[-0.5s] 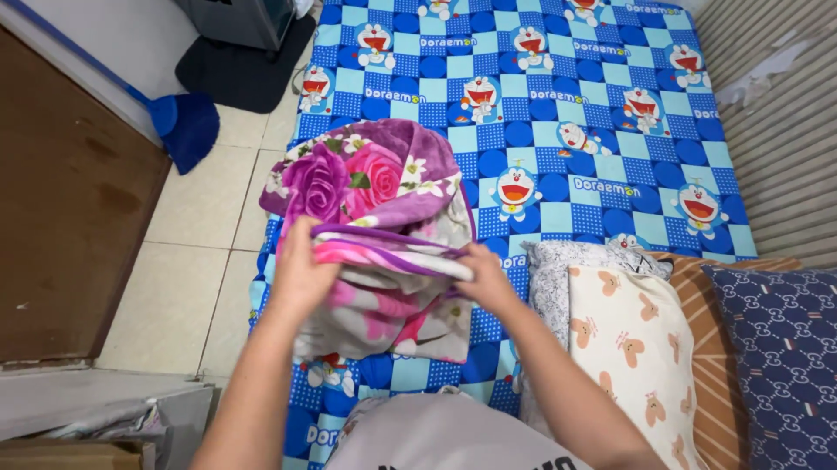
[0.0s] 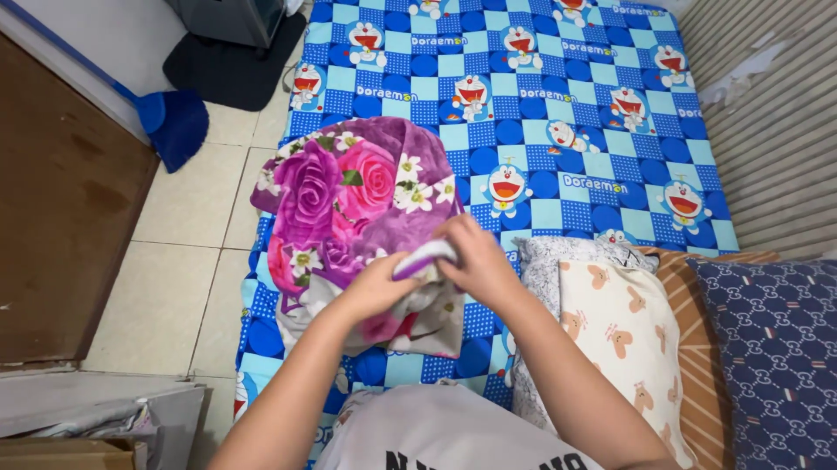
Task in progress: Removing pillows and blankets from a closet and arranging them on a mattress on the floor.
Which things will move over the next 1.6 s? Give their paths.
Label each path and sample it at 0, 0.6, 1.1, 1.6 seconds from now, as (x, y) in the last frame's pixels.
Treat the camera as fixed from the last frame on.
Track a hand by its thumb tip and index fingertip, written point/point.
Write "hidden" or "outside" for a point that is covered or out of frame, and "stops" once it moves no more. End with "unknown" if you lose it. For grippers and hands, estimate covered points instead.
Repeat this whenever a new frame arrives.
purple and pink floral blanket: (362, 228) (367, 229) (362, 229) (396, 221)
left hand: (421, 287)/(420, 264) (394, 245)/(397, 230) (421, 256)/(407, 246) (390, 304)/(386, 308)
right hand: (441, 271)/(432, 248) (457, 308)/(445, 297) (456, 241)/(449, 238) (724, 152)/(707, 161)

